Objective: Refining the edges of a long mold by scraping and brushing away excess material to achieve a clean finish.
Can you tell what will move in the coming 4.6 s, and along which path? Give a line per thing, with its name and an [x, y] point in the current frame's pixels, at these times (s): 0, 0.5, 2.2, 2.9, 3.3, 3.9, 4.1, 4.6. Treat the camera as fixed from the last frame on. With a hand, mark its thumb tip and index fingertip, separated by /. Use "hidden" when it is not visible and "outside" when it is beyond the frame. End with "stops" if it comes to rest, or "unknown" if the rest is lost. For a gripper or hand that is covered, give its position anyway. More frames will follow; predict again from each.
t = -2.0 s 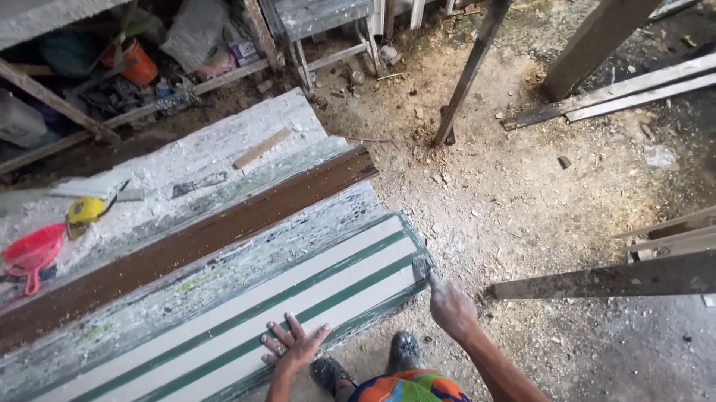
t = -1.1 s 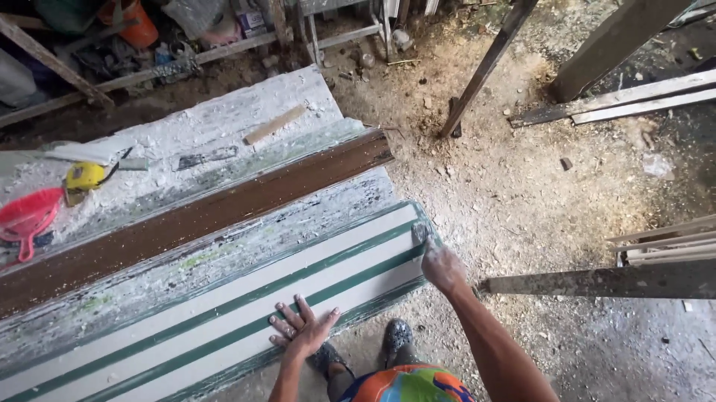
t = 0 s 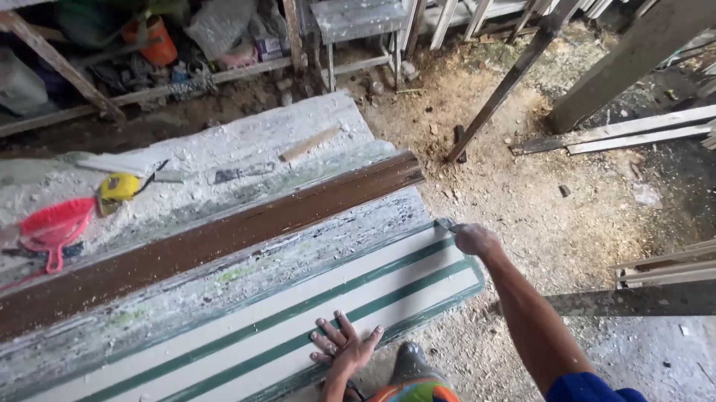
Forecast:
plaster-covered metal scraper: [450, 226] hidden [450, 296] [293, 361] outside outside outside outside
left hand: [383, 325]/[337, 312] [382, 323]/[341, 313] outside unknown
right hand: [461, 231]/[453, 225] [480, 226]/[476, 235] [462, 315]/[460, 298] unknown

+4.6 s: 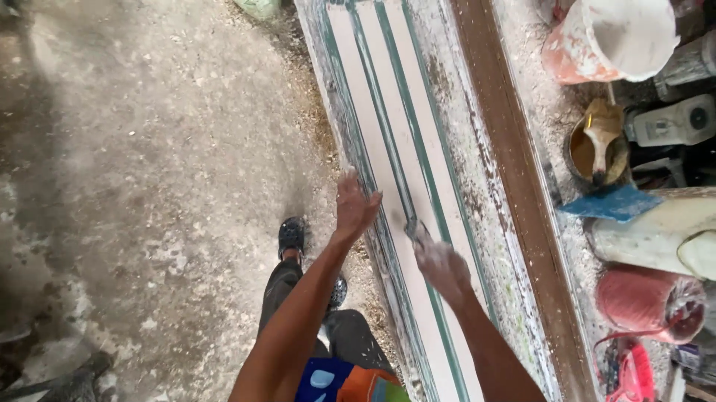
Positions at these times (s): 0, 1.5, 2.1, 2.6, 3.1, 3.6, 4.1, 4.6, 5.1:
plaster-covered metal scraper: [416, 232] [378, 89] [369, 73] [364, 53] [366, 60] [357, 12] [359, 30] [350, 6] outside
left hand: [379, 191]/[352, 170] [366, 128]/[338, 140] [358, 109]/[331, 129] [366, 121]/[334, 132] [368, 109]/[341, 128] [329, 26]/[322, 9] [324, 26]/[319, 27] [319, 17]/[316, 20] [319, 14]/[314, 18]
right hand: [424, 247]/[417, 244] [382, 103]/[384, 100] [375, 91]/[377, 86] [373, 58]/[367, 57] [365, 70]/[363, 67] [351, 28]/[358, 33] [349, 34]/[359, 30] [338, 13]/[351, 12] outside/[351, 3]

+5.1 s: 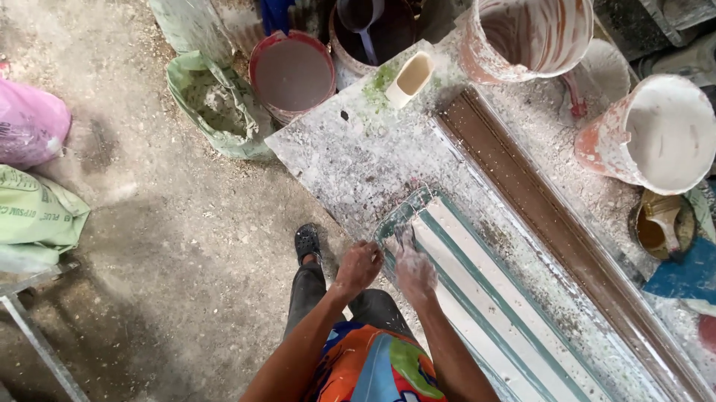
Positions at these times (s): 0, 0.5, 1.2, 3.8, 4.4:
plaster-covered metal scraper: [405, 238] [437, 252] [443, 231] [451, 375] [505, 377]
left hand: [381, 254]/[377, 255] [377, 252]/[374, 247] [371, 257]/[353, 234] [449, 277]/[428, 252] [402, 258]/[429, 217]
right hand: [401, 250]/[406, 235] [431, 262]/[436, 247] [436, 245]/[439, 228] [429, 379]/[421, 376] [485, 386]/[480, 385]

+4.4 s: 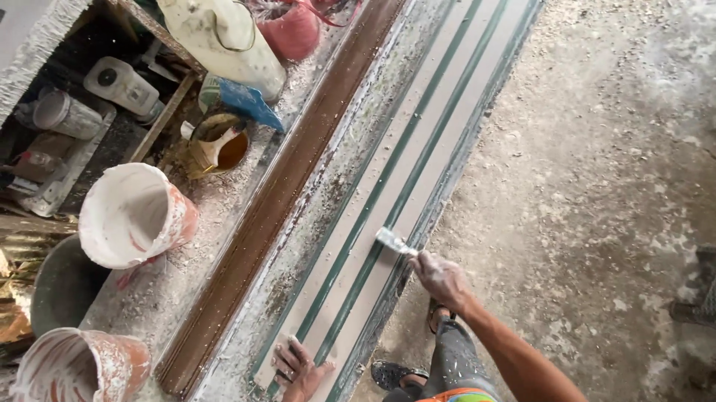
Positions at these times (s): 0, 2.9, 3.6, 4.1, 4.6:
plaster-covered metal scraper: [398, 245] [460, 134] outside outside outside
left hand: [335, 362]/[289, 345] [361, 221]/[338, 200] [452, 113]/[423, 101] [465, 94]/[431, 103] [466, 89]/[434, 102]
right hand: [412, 266]/[417, 264] [486, 126]/[492, 128] outside outside outside

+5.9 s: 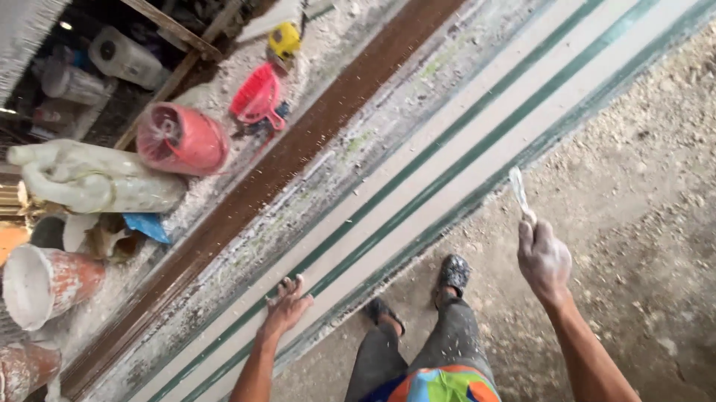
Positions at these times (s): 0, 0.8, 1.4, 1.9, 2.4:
plaster-covered metal scraper: [520, 195] [276, 376] [315, 330] [284, 359] outside
left hand: [310, 292]/[298, 273] [219, 392]/[199, 383] outside outside outside
right hand: [515, 227]/[522, 234] [299, 385]/[302, 376] [342, 375]/[337, 349] [299, 388]/[310, 367] outside

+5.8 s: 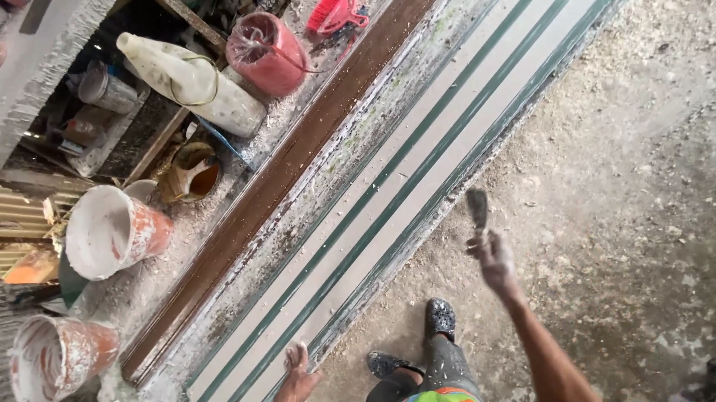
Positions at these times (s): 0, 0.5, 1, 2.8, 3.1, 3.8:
plaster-covered metal scraper: [479, 214] [417, 243] [399, 264] [368, 306] [338, 320] [274, 350]
left hand: [322, 371]/[298, 344] [315, 377]/[297, 344] [314, 378]/[298, 342] outside/[321, 400] outside outside
right hand: [478, 237]/[471, 232] [423, 255]/[430, 264] [421, 284]/[410, 265] [398, 310]/[394, 303] [505, 204]/[511, 195] [294, 369]/[295, 348]

